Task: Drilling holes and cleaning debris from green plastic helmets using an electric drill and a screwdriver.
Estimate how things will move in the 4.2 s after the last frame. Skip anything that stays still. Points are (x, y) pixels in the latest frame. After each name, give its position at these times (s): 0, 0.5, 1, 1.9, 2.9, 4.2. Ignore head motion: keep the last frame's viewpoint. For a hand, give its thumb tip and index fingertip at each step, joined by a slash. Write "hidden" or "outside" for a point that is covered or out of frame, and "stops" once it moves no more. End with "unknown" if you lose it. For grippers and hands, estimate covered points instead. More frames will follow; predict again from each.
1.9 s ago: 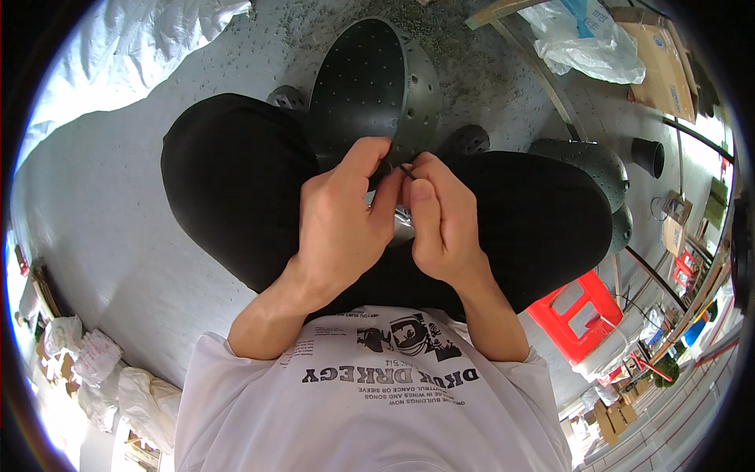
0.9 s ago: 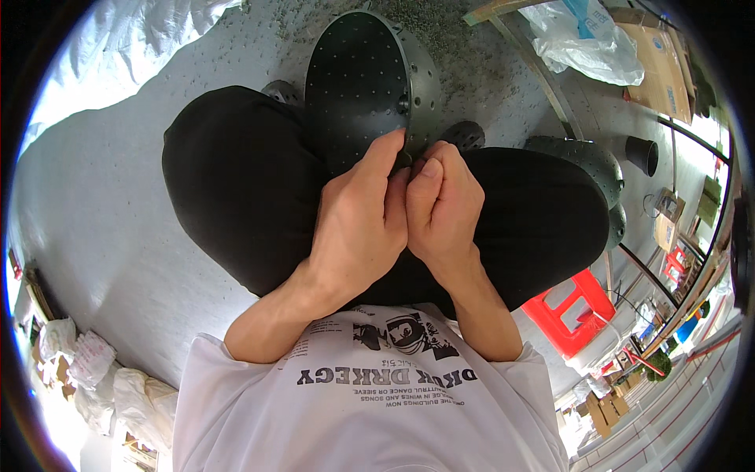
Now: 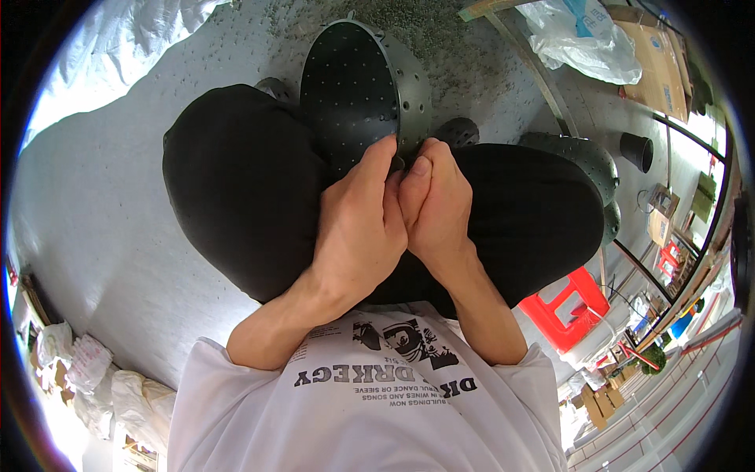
green perforated plastic helmet shell: (366, 93) (358, 93) (357, 95) (363, 99) (439, 180) (460, 174)
small thin metal screwdriver: hidden hidden hidden hidden (533, 148) (577, 188)
left hand: (390, 176)/(401, 141) (382, 175)/(388, 145) (375, 176)/(382, 147) (364, 175)/(381, 145) (382, 236)/(394, 181) (412, 230)/(421, 200)
right hand: (409, 160)/(412, 168) (398, 160)/(402, 163) (391, 164)/(398, 166) (377, 164)/(392, 165) (549, 157)/(519, 171) (575, 201)/(542, 193)

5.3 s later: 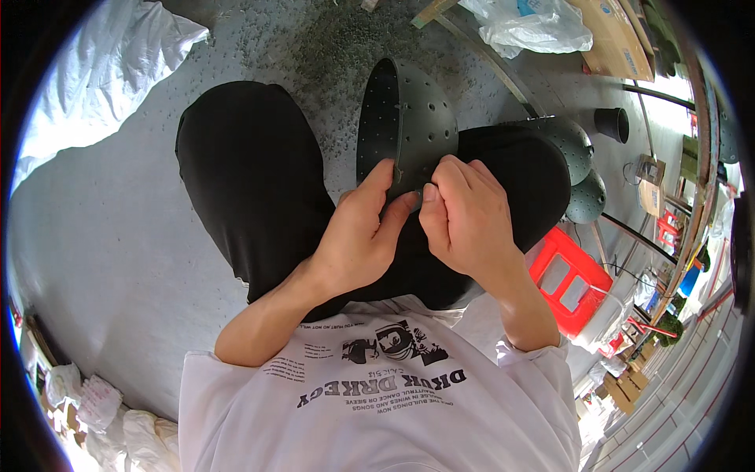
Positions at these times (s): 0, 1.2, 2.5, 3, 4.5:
green perforated plastic helmet shell: (407, 125) (395, 124) (384, 113) (358, 103) (360, 114)
left hand: (409, 200)/(411, 183) (398, 202)/(397, 179) (399, 198)/(387, 165) (371, 197)/(361, 153) (366, 198)/(363, 155)
right hand: (428, 187)/(443, 194) (414, 188)/(431, 188) (408, 185)/(426, 185) (376, 176)/(392, 171) (375, 174)/(393, 173)

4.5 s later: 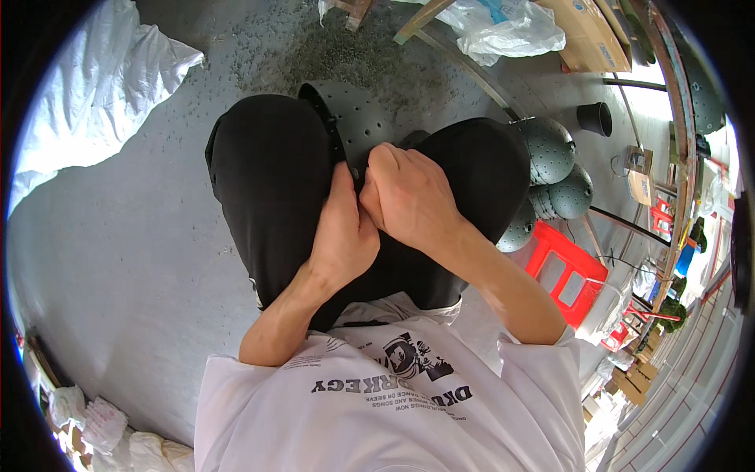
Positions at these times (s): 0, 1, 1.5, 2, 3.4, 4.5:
green perforated plastic helmet shell: (352, 127) (360, 124) (388, 137) (406, 164) (370, 135) (365, 143)
small thin metal screwdriver: hidden hidden (475, 136) (477, 148) (477, 151) (382, 195)
left hand: (361, 203)/(356, 164) (369, 201)/(358, 169) (364, 222)/(350, 185) (385, 261)/(395, 200) (384, 202)/(382, 182) (380, 211)/(384, 198)
right hand: (367, 180)/(383, 177) (412, 179)/(411, 184) (486, 142)/(467, 159) (483, 154)/(466, 170) (473, 162)/(452, 168) (381, 201)/(393, 201)

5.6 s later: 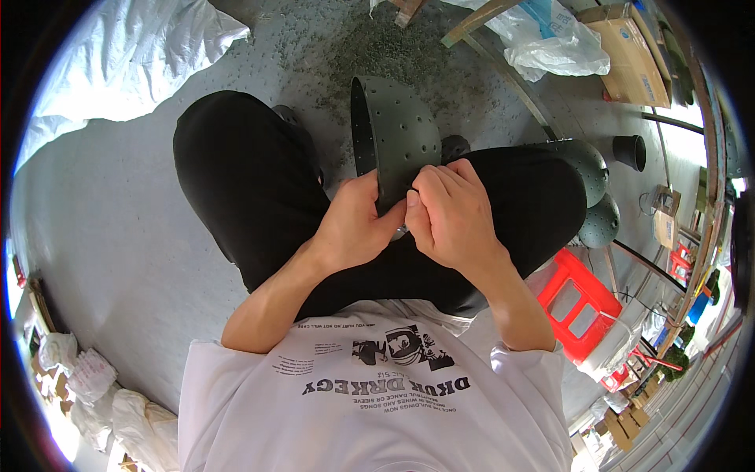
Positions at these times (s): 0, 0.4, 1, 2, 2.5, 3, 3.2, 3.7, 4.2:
green perforated plastic helmet shell: (395, 133) (395, 134) (393, 136) (406, 131) (413, 150) (412, 153) (414, 165) (412, 163) (418, 156)
small thin metal screwdriver: (410, 189) hidden hidden hidden (517, 142) (529, 149) (529, 149) (514, 143) (524, 142)
left hand: (405, 202)/(410, 186) (404, 203)/(406, 190) (406, 201)/(410, 188) (406, 206)/(410, 184) (391, 209)/(399, 179) (378, 227)/(400, 164) (359, 199)/(395, 150) (343, 181)/(396, 149) (401, 225)/(412, 187)
right hand: (410, 195)/(423, 197) (412, 194)/(423, 198) (410, 196)/(423, 200) (511, 171)/(499, 182) (528, 150)/(508, 166) (535, 158)/(514, 168) (535, 158)/(513, 163) (517, 149)/(502, 153) (526, 147)/(509, 154)

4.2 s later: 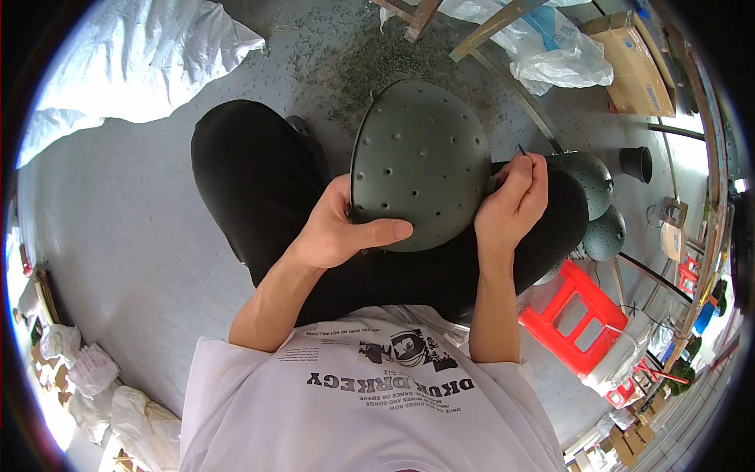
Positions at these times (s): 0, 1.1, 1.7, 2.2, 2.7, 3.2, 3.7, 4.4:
green perforated plastic helmet shell: (420, 164) (409, 156) (408, 143) (407, 143) (407, 144) (407, 144) (401, 147) (393, 147)
small thin metal screwdriver: (523, 151) (510, 149) (427, 182) (423, 181) (421, 180) hidden hidden hidden
left hand: (403, 229)/(414, 193) (406, 202)/(415, 176) (409, 205)/(412, 189) (409, 205)/(411, 182) (410, 205)/(412, 182) (407, 209)/(412, 186) (404, 212)/(411, 186) (401, 208)/(407, 179)
right hand: (524, 156)/(509, 163) (511, 157)/(499, 162) (426, 191)/(441, 195) (421, 189)/(435, 192) (420, 189)/(435, 193) (417, 190)/(433, 194) (411, 191)/(424, 193) (408, 186)/(421, 191)

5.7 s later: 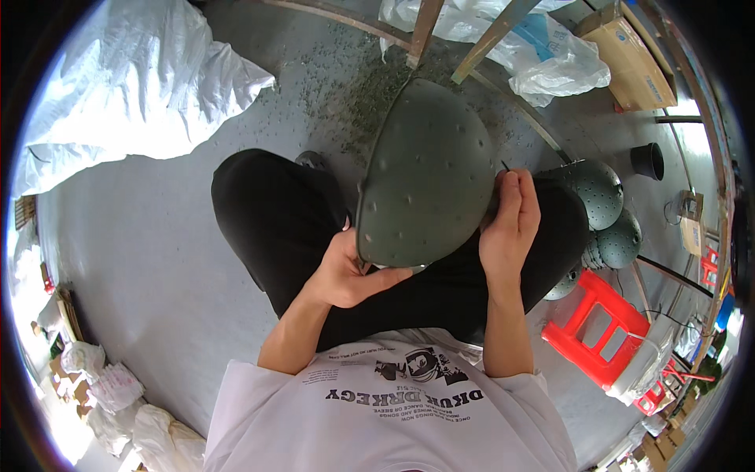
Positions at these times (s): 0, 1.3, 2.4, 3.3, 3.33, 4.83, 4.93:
green perforated plastic helmet shell: (425, 175) (386, 173) (374, 162) (376, 164) (375, 164) (399, 165) (403, 164)
small thin metal screwdriver: (505, 166) (401, 222) (388, 217) hidden hidden (492, 139) (493, 139)
left hand: (404, 271)/(412, 252) (387, 238)/(387, 212) (386, 232)/(380, 203) (390, 227)/(386, 205) (389, 227)/(385, 204) (393, 242)/(390, 208) (397, 246)/(395, 215)
right hand: (508, 176)/(493, 185) (397, 232)/(414, 230) (386, 226)/(402, 226) (390, 216)/(404, 219) (389, 216)/(404, 219) (500, 147)/(479, 161) (501, 147)/(480, 161)

